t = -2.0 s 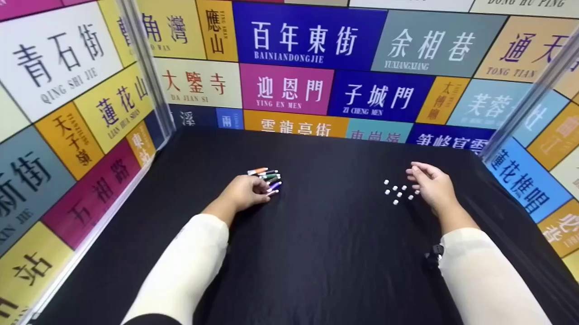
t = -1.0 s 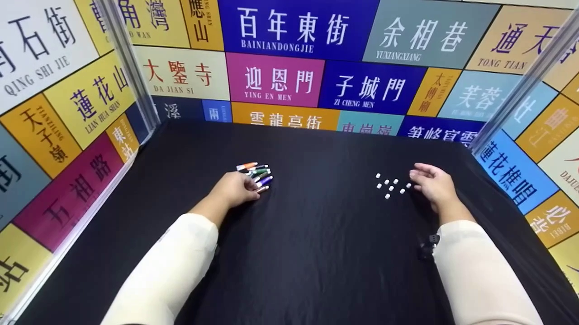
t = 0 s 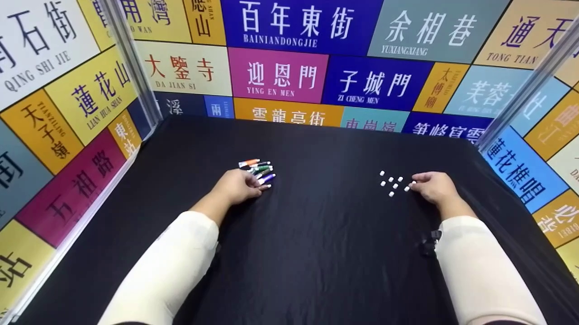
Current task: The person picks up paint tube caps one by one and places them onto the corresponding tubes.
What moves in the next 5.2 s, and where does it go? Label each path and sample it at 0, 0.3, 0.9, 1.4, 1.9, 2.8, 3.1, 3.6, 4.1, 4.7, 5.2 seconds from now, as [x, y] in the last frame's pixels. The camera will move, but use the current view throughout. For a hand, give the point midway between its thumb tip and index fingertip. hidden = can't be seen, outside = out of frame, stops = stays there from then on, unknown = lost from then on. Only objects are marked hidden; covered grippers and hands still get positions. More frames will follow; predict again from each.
brown paint tube: [262, 188] [263, 186] [263, 181] [271, 177] [279, 174] [287, 173] [291, 172] [297, 174] [302, 177] [311, 182] [319, 187]
small white tube cap: [413, 183] [413, 182] [410, 173] [403, 168] [396, 164] [386, 163] [382, 163] [375, 165] [367, 169] [355, 180] [348, 185]
left hand: [265, 188] [265, 187] [268, 180] [277, 177] [286, 172] [293, 170] [296, 171] [301, 173] [307, 175] [316, 180] [324, 184]
right hand: [416, 179] [417, 177] [414, 171] [406, 164] [399, 160] [387, 159] [385, 160] [377, 162] [368, 167] [357, 180] [351, 185]

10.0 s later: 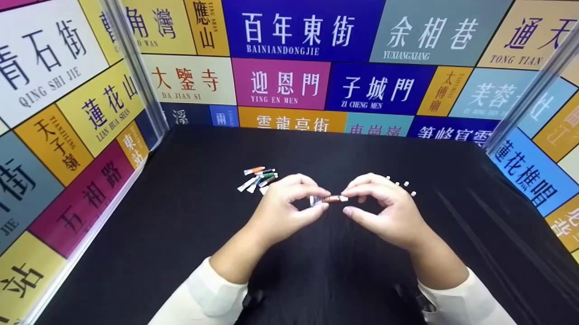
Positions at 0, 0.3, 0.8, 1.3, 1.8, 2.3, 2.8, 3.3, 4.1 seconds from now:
brown paint tube: [327, 200] [329, 202] [329, 202] [329, 203] [334, 217] [336, 237] [334, 252] [332, 257] [330, 257]
small white tube cap: [344, 199] [345, 200] [344, 200] [344, 200] [350, 217] [349, 239] [345, 256] stops
left hand: [334, 197] [336, 199] [335, 199] [336, 202] [340, 214] [341, 235] [336, 250] [334, 254] [334, 223]
right hand: [349, 200] [348, 198] [348, 197] [347, 199] [359, 190] [376, 171] [394, 158] [407, 161] [413, 169]

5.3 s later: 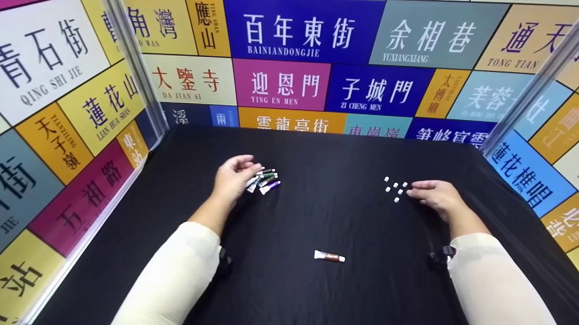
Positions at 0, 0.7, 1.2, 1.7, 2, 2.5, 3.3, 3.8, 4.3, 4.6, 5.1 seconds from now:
white paint tube: [251, 181] [251, 181] [250, 182] [251, 180] [250, 181] [249, 178] [259, 165] [273, 164] [298, 168] [307, 171] [322, 183]
small white tube cap: [409, 192] [410, 194] [411, 191] [410, 187] [407, 183] [402, 177] [398, 172] [397, 170] [396, 174] [390, 179] [384, 186]
left hand: [264, 159] [252, 167] [255, 177] [256, 180] [254, 181] [255, 178] [267, 163] [281, 163] [304, 166] [315, 169] [330, 182]
right hand: [414, 185] [414, 191] [414, 189] [413, 182] [411, 179] [406, 172] [399, 166] [399, 166] [398, 171] [392, 177] [386, 186]

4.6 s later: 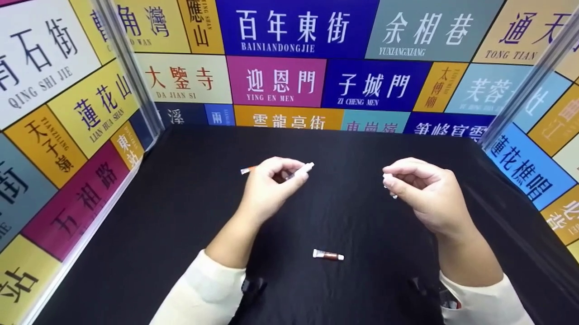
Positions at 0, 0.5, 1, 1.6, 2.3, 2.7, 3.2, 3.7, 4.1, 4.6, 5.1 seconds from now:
white paint tube: [301, 171] [316, 183] [327, 194] [333, 201] [334, 205] [334, 206] [334, 202] stops
small white tube cap: [387, 176] [380, 184] [370, 190] [361, 195] [354, 201] [352, 200] [352, 198] stops
left hand: [312, 167] [326, 180] [339, 190] [347, 196] [348, 200] [350, 202] [347, 198] stops
right hand: [390, 174] [384, 183] [375, 190] [365, 194] [357, 199] [357, 201] [361, 189] [359, 195] stops

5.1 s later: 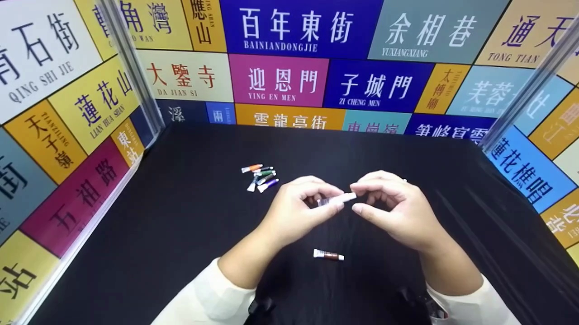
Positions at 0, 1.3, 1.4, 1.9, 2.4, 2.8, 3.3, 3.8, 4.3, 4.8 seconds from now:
white paint tube: [336, 200] [336, 201] [336, 201] [335, 200] [334, 209] [335, 216] [336, 225] [336, 234] stops
small white tube cap: [353, 195] [351, 197] [351, 197] [351, 196] [348, 208] [347, 216] [347, 225] [345, 236] stops
left hand: [349, 196] [349, 198] [349, 197] [345, 197] [342, 208] [343, 215] [343, 223] [341, 234] stops
right hand: [359, 197] [356, 195] [356, 195] [361, 189] [381, 168] [392, 160] [402, 157] [405, 167] [400, 180] [400, 190]

